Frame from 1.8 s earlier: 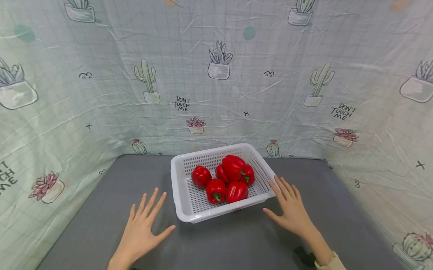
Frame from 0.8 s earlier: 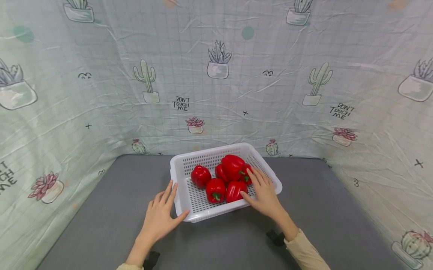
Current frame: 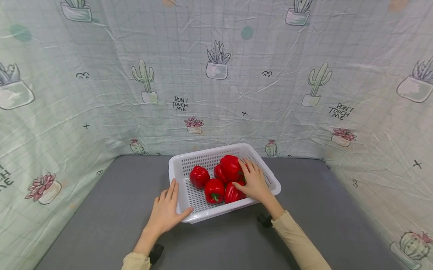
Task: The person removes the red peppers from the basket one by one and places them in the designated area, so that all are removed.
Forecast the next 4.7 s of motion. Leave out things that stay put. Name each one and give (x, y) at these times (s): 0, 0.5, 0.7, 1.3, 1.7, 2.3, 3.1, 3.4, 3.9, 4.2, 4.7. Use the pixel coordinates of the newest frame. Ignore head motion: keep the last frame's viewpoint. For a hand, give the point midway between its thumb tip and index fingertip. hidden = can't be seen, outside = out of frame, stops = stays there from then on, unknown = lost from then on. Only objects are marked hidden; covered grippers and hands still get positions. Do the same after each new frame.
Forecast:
red bell pepper: (231, 167) (231, 166) (231, 166) (233, 167) (235, 168) (239, 168) (257, 168) (267, 168) (281, 164) (285, 163) (287, 161)
left hand: (183, 196) (180, 177) (179, 168) (180, 163) stops
right hand: (235, 172) (232, 169) (232, 169) (233, 168) (233, 167) (235, 166) (254, 166) (265, 165) (279, 162) (283, 161) (285, 157)

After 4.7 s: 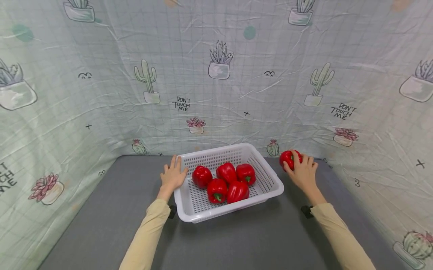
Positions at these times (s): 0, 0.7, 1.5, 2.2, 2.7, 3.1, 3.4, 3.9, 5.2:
red bell pepper: (290, 160) (283, 161) (282, 163) (285, 164) stops
right hand: (288, 157) (281, 157) (282, 162) (282, 164) (282, 164) (282, 160) (280, 159) (271, 168) (234, 188)

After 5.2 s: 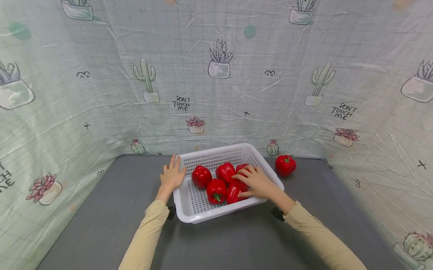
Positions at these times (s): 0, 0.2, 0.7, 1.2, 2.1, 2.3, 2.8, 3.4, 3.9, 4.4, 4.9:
red bell pepper: (237, 192) (237, 192) (238, 191) (239, 189) (241, 185) (242, 184) (249, 183) (255, 182) (269, 177) (281, 178) (283, 178)
right hand: (234, 188) (234, 191) (235, 191) (238, 190) (239, 185) (240, 183) (244, 180) (250, 180) (263, 178) (276, 178) (281, 179)

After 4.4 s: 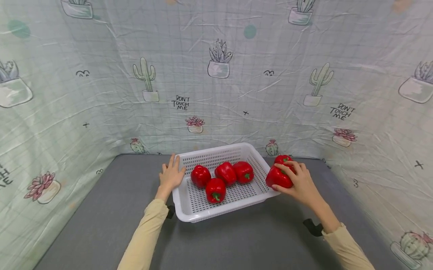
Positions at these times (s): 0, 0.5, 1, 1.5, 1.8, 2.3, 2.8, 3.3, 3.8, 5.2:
red bell pepper: (279, 178) (282, 177) (291, 172) (298, 169) (303, 167) (308, 165) (307, 164) (305, 167) stops
right hand: (275, 178) (280, 178) (293, 173) (298, 168) (303, 166) (307, 162) (306, 161) (305, 165) stops

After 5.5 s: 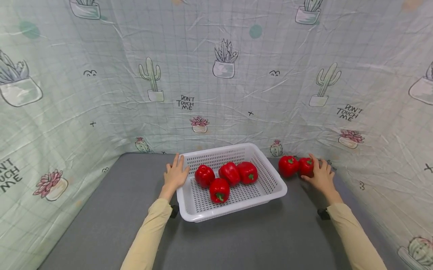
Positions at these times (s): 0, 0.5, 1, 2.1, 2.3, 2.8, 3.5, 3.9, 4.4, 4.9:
red bell pepper: (248, 173) (248, 173) (248, 173) (248, 173) (247, 173) (248, 173) (251, 182) (251, 181) stops
right hand: (306, 165) (294, 161) (279, 166) (247, 173) (246, 175) (247, 178) (248, 184) (248, 185) (248, 182) (248, 181)

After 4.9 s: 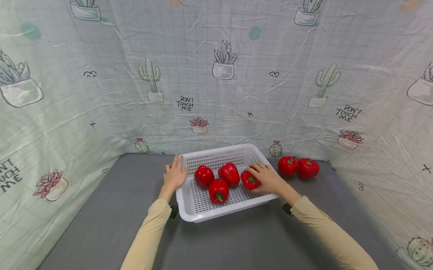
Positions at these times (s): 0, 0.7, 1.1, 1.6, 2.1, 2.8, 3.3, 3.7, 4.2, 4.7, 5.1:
red bell pepper: (251, 179) (257, 175) (266, 174) (275, 173) (285, 173) (296, 175) (296, 175) (296, 178) (294, 181) stops
right hand: (247, 182) (253, 178) (260, 175) (269, 175) (280, 175) (291, 175) (292, 175) (291, 178) (289, 182) stops

